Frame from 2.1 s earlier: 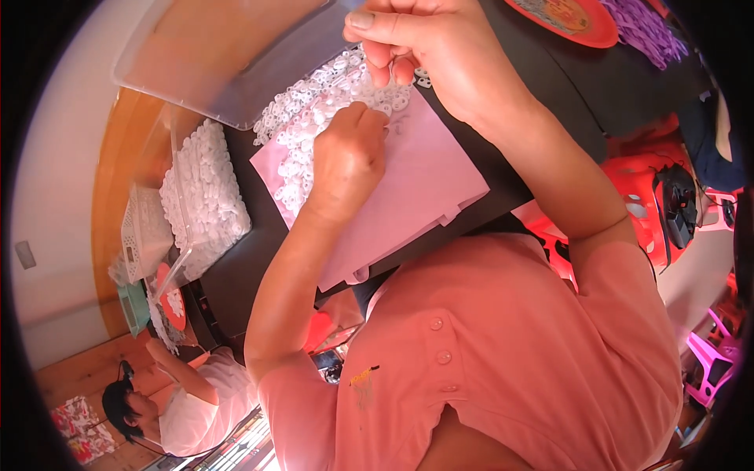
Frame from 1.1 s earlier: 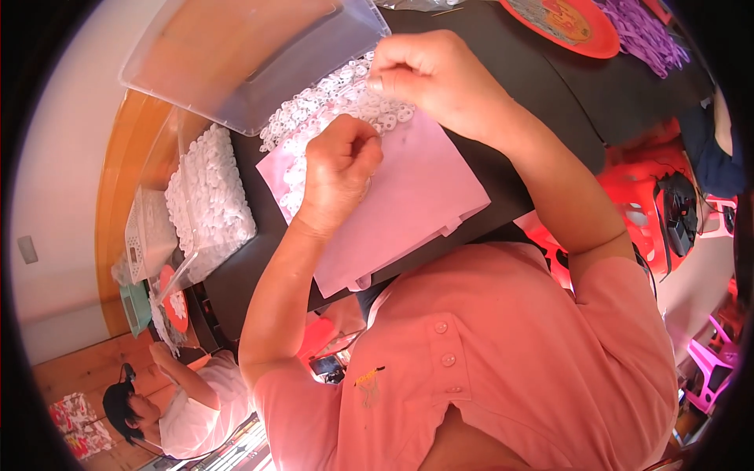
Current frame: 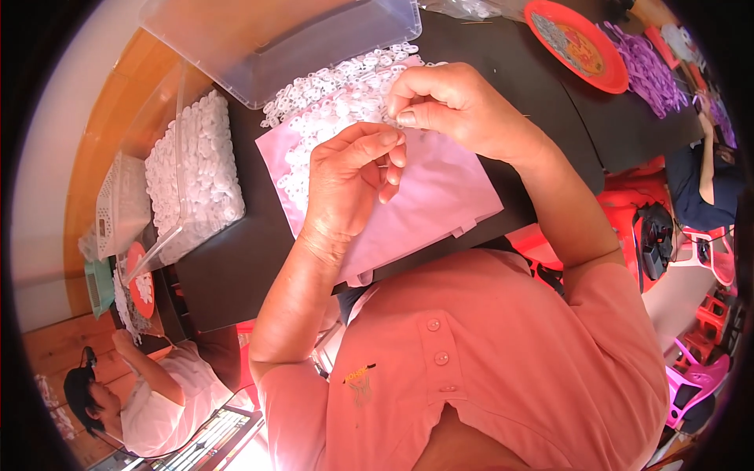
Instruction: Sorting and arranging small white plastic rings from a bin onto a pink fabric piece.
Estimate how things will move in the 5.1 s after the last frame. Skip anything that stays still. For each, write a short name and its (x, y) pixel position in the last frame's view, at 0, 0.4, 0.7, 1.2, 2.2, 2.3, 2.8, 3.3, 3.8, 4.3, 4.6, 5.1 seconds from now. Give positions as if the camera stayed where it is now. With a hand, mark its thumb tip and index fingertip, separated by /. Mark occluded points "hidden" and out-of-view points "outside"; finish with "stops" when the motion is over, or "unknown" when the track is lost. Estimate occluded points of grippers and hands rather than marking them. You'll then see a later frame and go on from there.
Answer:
left hand: (386, 135)/(397, 138) (383, 141)/(389, 143) (384, 142)/(389, 144) (403, 155)/(404, 150) (407, 136)/(408, 130) (407, 136)/(409, 131) (417, 133)/(413, 130) (416, 142)/(416, 136) (407, 129)/(407, 128) (407, 130)/(403, 125) (406, 130)/(402, 126) (397, 127)/(403, 131)
right hand: (405, 118)/(403, 114) (397, 124)/(395, 123) (405, 111)/(406, 108) (426, 86)/(417, 86) (436, 85)/(431, 82) (436, 83)/(434, 80) (445, 78)/(438, 78) (440, 78)/(438, 77) (432, 93)/(438, 91) (415, 116)/(421, 127) (414, 114)/(420, 126) (413, 118)/(417, 121)

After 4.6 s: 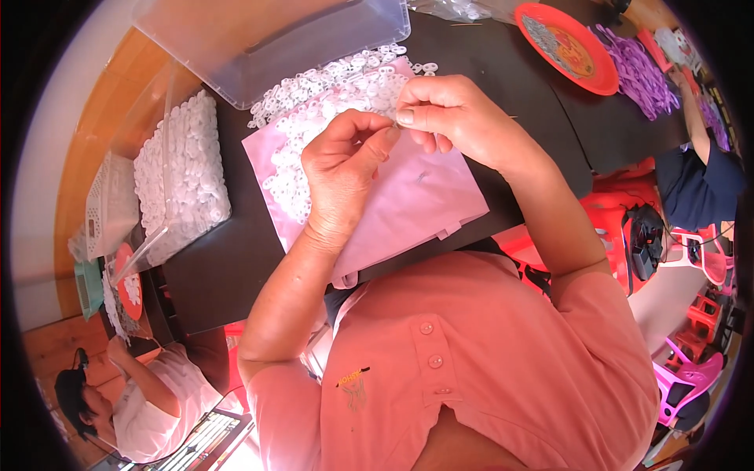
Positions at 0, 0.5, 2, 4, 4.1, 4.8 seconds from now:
left hand: (392, 131)/(387, 127) (382, 128)/(388, 132) (419, 182)/(411, 174) (362, 113)/(368, 128) (360, 113)/(363, 125) (359, 159)/(364, 153)
right hand: (400, 115)/(406, 127) (399, 119)/(403, 122) (442, 123)/(436, 119) (435, 127)/(432, 122) (439, 125)/(435, 120) (453, 168)/(447, 161)

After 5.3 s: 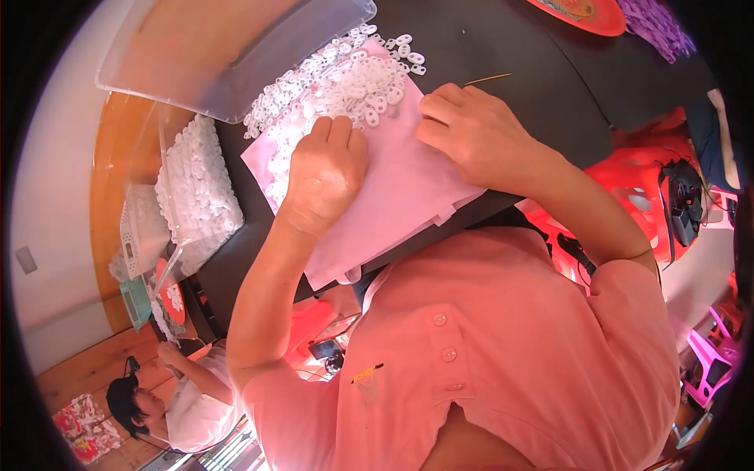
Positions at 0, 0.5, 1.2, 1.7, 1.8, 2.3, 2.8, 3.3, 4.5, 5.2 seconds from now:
left hand: (356, 146)/(352, 147) (344, 156)/(348, 148) (356, 144)/(351, 145) (341, 129)/(350, 126) (340, 128)/(349, 126) (352, 130)/(357, 129) (358, 133)/(362, 132) (349, 140)/(361, 140) (361, 144)/(358, 144) (357, 139)/(356, 142)
right hand: (441, 144)/(439, 137) (440, 141)/(433, 132) (443, 132)/(432, 128) (371, 103)/(358, 104) (368, 109)/(356, 109) (372, 110)/(360, 108) (377, 118)/(364, 113) (381, 128)/(365, 124) (383, 130)/(372, 121) (381, 124)/(368, 119)

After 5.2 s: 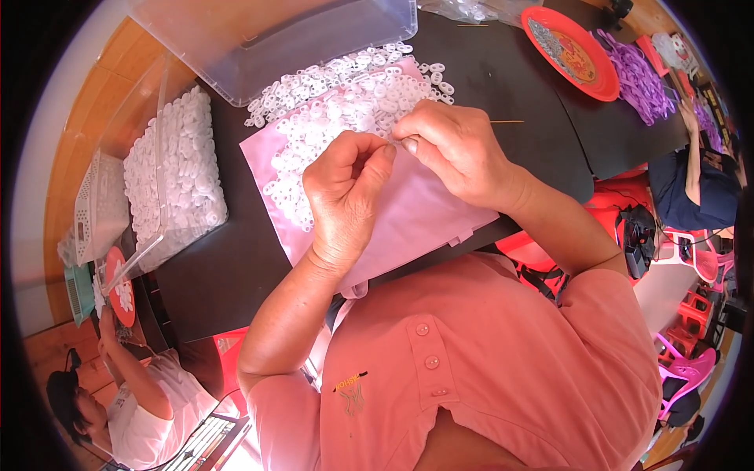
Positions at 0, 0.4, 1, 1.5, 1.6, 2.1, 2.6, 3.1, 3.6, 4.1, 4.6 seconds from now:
red plate with small metal parts: (570, 53) (570, 53) (570, 53) (570, 53) (570, 53) (570, 53) (570, 53) (574, 62) (580, 71) stops
left hand: (387, 150)/(384, 153) (397, 152)/(398, 156) (393, 147)/(394, 151) (398, 175)/(400, 169) (399, 175)/(398, 167) (394, 168)/(392, 153) (385, 171)/(406, 152) (386, 169)/(413, 147) (395, 154)/(413, 131) (423, 124)/(442, 104) (423, 112)/(436, 97)
right hand: (414, 142)/(407, 134) (413, 153)/(412, 143) (417, 131)/(412, 129) (450, 131)/(442, 128) (450, 128)/(442, 126) (453, 101)/(441, 99) (526, 91)/(528, 86) (573, 94)/(579, 93) (520, 143)/(521, 136) (464, 178)/(462, 170) (462, 179)/(450, 158)

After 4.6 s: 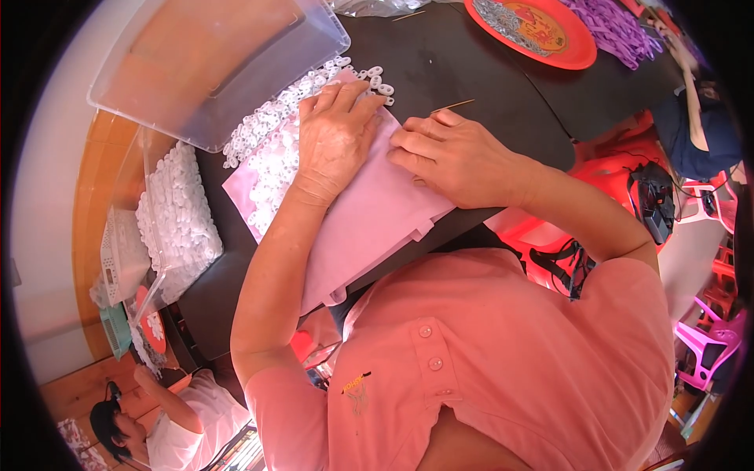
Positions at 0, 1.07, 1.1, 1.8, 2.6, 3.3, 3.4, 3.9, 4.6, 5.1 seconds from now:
pile of small white plastic rings: (289, 130) (275, 136) (275, 136) (275, 134) (257, 165) stops
left hand: (373, 118)/(380, 101) (337, 139)/(345, 129) (337, 140)/(346, 130) (337, 151)/(345, 140) (337, 148)/(335, 140) (333, 143)/(323, 137) (339, 145)/(329, 140) (338, 147)/(332, 145) (336, 150)/(349, 151) (330, 153)/(348, 161)
right hand: (423, 175)/(404, 157) (425, 176)/(407, 158) (425, 176)/(407, 158) (422, 174)/(406, 158) (366, 139)/(363, 135) (352, 130)/(352, 126) (354, 130)/(351, 126) (357, 135)/(357, 130) (363, 152)/(357, 141) (363, 150)/(357, 144)

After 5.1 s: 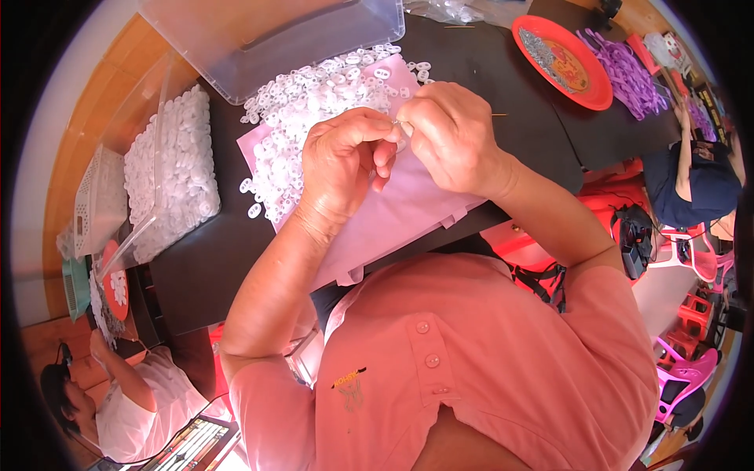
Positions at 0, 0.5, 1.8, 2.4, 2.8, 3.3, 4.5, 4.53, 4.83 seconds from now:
small tangle of metal springs: (397, 126) (414, 98) (428, 118) (424, 113) (405, 123) (404, 120) (402, 120) (404, 121) (412, 99)
left hand: (382, 123)/(396, 136) (395, 147)/(397, 142) (383, 143)/(384, 135) (397, 137)/(394, 130) (400, 130)/(400, 130) (399, 128)/(398, 127) (396, 127)/(397, 130) (399, 128)/(400, 132) (402, 134)/(404, 133)
right hand: (411, 130)/(413, 122) (423, 101)/(424, 95) (443, 111)/(435, 109) (434, 113)/(426, 110) (419, 120)/(417, 118) (410, 116)/(411, 112) (411, 120)/(413, 118) (411, 120)/(413, 117) (422, 100)/(422, 93)

